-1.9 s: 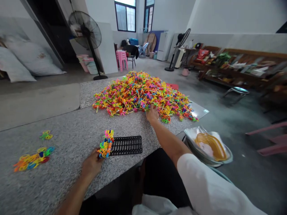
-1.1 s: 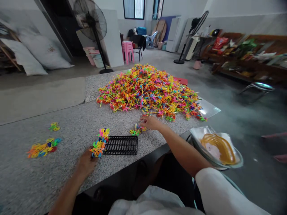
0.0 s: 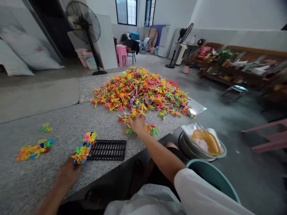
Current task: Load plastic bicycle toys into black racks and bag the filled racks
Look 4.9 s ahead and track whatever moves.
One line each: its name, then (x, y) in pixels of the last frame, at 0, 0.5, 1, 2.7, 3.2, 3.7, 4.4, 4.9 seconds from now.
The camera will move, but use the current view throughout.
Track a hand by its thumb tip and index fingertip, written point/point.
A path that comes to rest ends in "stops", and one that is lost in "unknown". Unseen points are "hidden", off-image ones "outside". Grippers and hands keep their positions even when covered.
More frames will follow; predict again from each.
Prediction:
black plastic rack: (102, 150) (97, 157) (96, 158) (101, 150) (99, 153) (104, 150) (100, 153) (100, 155)
green and yellow toy bicycle: (129, 131) (129, 131) (110, 145) hidden (104, 140) (97, 149) hidden hidden
pink and blue toy bicycle: (120, 136) (120, 136) (120, 136) (120, 136) (120, 136) (120, 136) (116, 139) (112, 141)
left hand: (81, 160)/(81, 157) (70, 166)/(70, 163) (71, 163)/(72, 158) (75, 164)/(79, 159) (76, 165)/(79, 158) (77, 166)/(80, 157) (74, 165)/(77, 159) (75, 163)/(74, 159)
right hand: (129, 118)/(136, 113) (129, 127)/(126, 125) (109, 141)/(103, 143) unknown

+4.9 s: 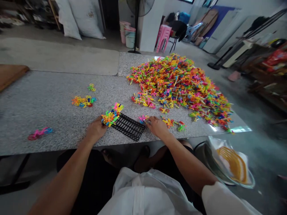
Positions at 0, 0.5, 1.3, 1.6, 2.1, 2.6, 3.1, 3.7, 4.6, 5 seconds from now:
pink and blue toy bicycle: (143, 119) (133, 110) (121, 110) hidden hidden hidden hidden hidden hidden hidden
yellow toy bicycle: hidden hidden hidden hidden (134, 118) (134, 118) (134, 118) (136, 117) (127, 113) (127, 113)
pink and yellow toy bicycle: hidden hidden hidden hidden (147, 107) (123, 122) (119, 124) hidden hidden hidden
right hand: (147, 124)/(148, 123) (129, 116)/(129, 117) (129, 113)/(129, 113) (154, 105)/(154, 104) (143, 110)/(146, 113) (118, 128)/(118, 131) (119, 129)/(120, 128) (142, 118)/(139, 118) (124, 119)/(125, 119) (124, 117)/(126, 119)

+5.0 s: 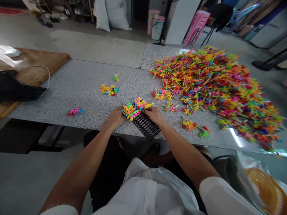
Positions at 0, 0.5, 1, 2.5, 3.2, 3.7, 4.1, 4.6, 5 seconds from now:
lime green toy bicycle: (168, 107) (168, 107) (168, 107) (159, 112) (147, 116) (142, 117) (141, 117) hidden hidden
right hand: (143, 110)/(144, 112) (144, 113)/(144, 113) (143, 113)/(143, 112) (161, 115)/(162, 116) (142, 120)/(142, 122) (142, 121)/(142, 121) (140, 121)/(141, 121) (176, 109)/(174, 107) (174, 108)/(171, 105)

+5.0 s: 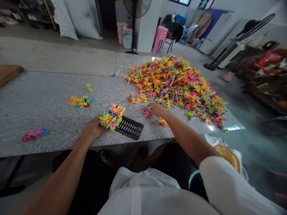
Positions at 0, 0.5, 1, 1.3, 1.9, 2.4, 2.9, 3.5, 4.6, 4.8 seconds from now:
pink toy bicycle: (147, 112) (135, 113) (126, 114) (125, 114) hidden hidden hidden hidden hidden hidden
red and yellow toy bicycle: (162, 110) (162, 110) (162, 110) (162, 110) (159, 109) (157, 109) (126, 124) (121, 125) hidden hidden
orange and yellow toy bicycle: (162, 122) (162, 122) (162, 122) (162, 122) (162, 122) (162, 122) (162, 122) (162, 122) (159, 106) (161, 103)
right hand: (151, 110)/(148, 108) (133, 117)/(132, 117) (125, 118)/(126, 116) (124, 119)/(124, 117) (162, 110)/(159, 109) (163, 110)/(161, 111) (123, 129)/(124, 132) (119, 129)/(121, 127) (163, 109)/(161, 108) (163, 110)/(161, 108)

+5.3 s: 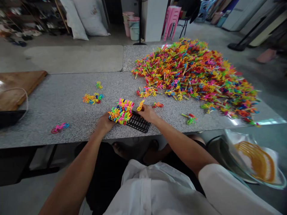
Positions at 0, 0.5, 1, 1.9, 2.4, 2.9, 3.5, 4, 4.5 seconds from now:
orange and yellow toy bicycle: (141, 106) (134, 109) (133, 108) hidden hidden hidden hidden hidden hidden
red and orange toy bicycle: (158, 105) (158, 105) (158, 105) (158, 105) (158, 105) (158, 105) (158, 105) (159, 108) (134, 94)
yellow and red toy bicycle: hidden hidden hidden hidden hidden hidden hidden (155, 94) (160, 98)
left hand: (116, 119)/(114, 116) (116, 119)/(114, 116) (116, 119)/(115, 116) (118, 115)/(116, 109) (129, 114)/(129, 111) (132, 112)/(129, 110) (106, 118)/(102, 114) (156, 110)/(158, 105) (132, 98)/(132, 95)
right hand: (138, 111)/(138, 112) (134, 113)/(133, 113) (133, 113)/(134, 112) (134, 113)/(134, 112) (132, 112)/(134, 113) (141, 110)/(139, 109) (160, 98)/(159, 97) (160, 96)/(160, 95) (160, 105)/(162, 107)

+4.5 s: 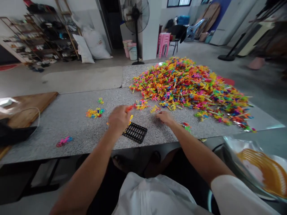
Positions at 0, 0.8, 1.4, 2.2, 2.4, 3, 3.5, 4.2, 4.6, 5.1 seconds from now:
red and orange toy bicycle: (130, 108) (94, 123) (94, 123) (94, 123) (94, 123) (94, 123) (94, 123) (96, 133) (119, 134) (127, 136)
green and red toy bicycle: (186, 126) (186, 126) (186, 126) (180, 125) (177, 123) (168, 120) stops
yellow and red toy bicycle: (155, 109) (134, 125) (132, 128) hidden hidden hidden hidden hidden hidden hidden
small white toy part: hidden hidden hidden hidden hidden (166, 126) (151, 126) (121, 145) (117, 140) (128, 139)
left hand: (128, 111)/(128, 109) (112, 131)/(115, 124) (115, 133)/(117, 128) (114, 130)/(112, 129) (114, 130)/(112, 129) (114, 131)/(113, 130) (96, 127)/(97, 123) (97, 131)/(94, 134) (113, 134)/(113, 135) (122, 134)/(121, 136)
right hand: (155, 116)/(157, 118) (130, 131)/(132, 132) (130, 132)/(131, 133) (177, 125)/(178, 124) (171, 128)/(173, 127) (168, 128)/(169, 129) (151, 131)/(154, 133) (122, 149)/(126, 149) (119, 141)/(122, 142) (130, 140)/(131, 141)

